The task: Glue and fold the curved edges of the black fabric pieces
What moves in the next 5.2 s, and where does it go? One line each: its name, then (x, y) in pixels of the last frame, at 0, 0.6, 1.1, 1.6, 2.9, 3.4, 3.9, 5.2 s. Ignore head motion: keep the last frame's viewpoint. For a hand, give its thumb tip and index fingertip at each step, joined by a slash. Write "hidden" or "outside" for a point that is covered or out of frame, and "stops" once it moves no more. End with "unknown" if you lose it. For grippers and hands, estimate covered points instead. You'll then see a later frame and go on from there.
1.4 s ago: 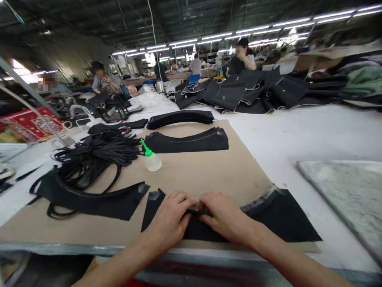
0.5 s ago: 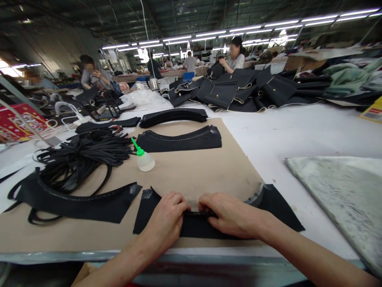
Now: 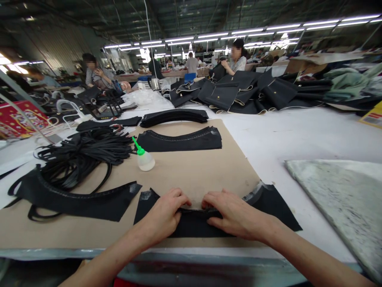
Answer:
curved black fabric piece: (212, 226) (211, 224) (210, 224) (208, 225) (205, 229) (207, 235) (205, 236) (205, 238)
left hand: (176, 213)/(192, 209) (182, 211)/(194, 215) (175, 230)/(192, 216) (161, 215)/(174, 209) (170, 251)/(180, 248) (171, 215)/(166, 199) (171, 217)/(166, 206) (172, 221)/(169, 215)
right hand: (213, 221)/(206, 212) (202, 215)/(199, 217) (206, 222)/(195, 215) (199, 223)/(185, 213) (175, 207)/(184, 215) (187, 211)/(183, 215) (186, 218)/(184, 227) (185, 224)/(182, 227)

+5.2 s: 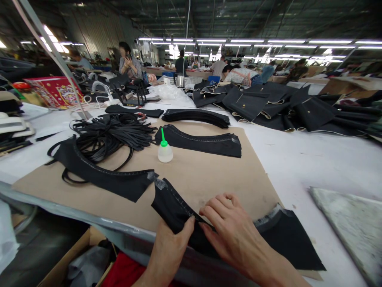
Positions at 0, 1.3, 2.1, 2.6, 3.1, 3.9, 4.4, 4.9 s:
curved black fabric piece: (226, 241) (226, 242) (210, 223) (204, 230) (211, 235) (217, 238) (214, 235) (213, 235)
left hand: (194, 216)/(189, 209) (193, 219)/(189, 210) (182, 196)/(174, 187) (174, 200)/(167, 187) (170, 201)/(164, 192) (212, 223)/(214, 226) (209, 218)/(214, 221) (210, 208)/(210, 216)
right hand: (206, 221)/(203, 224) (204, 218)/(203, 226) (241, 226)/(234, 206) (262, 242)/(253, 227) (288, 266)/(275, 247) (232, 244)/(224, 231) (233, 245)/(224, 230) (231, 246)/(223, 227)

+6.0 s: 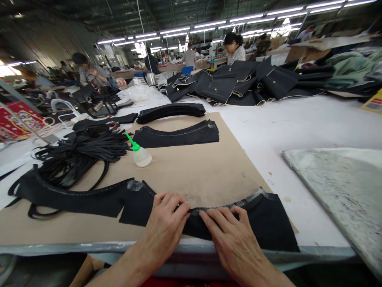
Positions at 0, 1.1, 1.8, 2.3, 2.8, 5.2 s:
curved black fabric piece: (198, 223) (199, 225) (199, 224) (140, 211) (140, 211) hidden
left hand: (186, 210)/(191, 211) (191, 208)/(194, 205) (183, 221)/(190, 219) unknown
right hand: (212, 231)/(200, 214) (210, 231)/(199, 215) (214, 227)/(200, 212) (160, 165)/(158, 154) (133, 158)/(143, 150) unknown

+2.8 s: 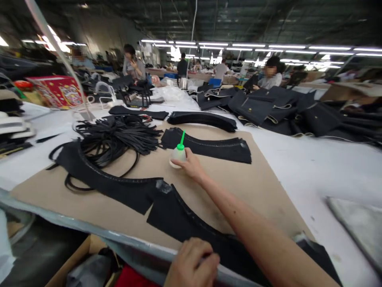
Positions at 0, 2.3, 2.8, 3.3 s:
glue bottle with green nozzle: (178, 155) hidden hidden outside

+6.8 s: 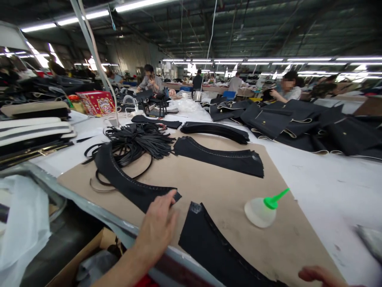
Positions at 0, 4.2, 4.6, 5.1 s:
curved black fabric piece: (130, 190) (176, 244) (178, 244) (188, 244)

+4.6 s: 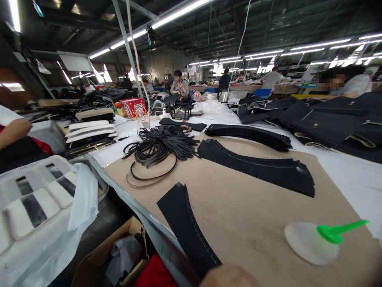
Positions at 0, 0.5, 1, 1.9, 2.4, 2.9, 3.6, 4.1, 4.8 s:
curved black fabric piece: (198, 251) (208, 254) (208, 248) (210, 246) (210, 247) (209, 248) (196, 237) (186, 239) (188, 248)
left hand: (239, 275)/(249, 276) (193, 234)/(201, 224) (183, 211)/(190, 205) (179, 207)/(187, 195) (178, 207)/(186, 195) (177, 207)/(185, 194) (176, 193)/(180, 183) (172, 199)/(173, 206) (176, 206)/(181, 215)

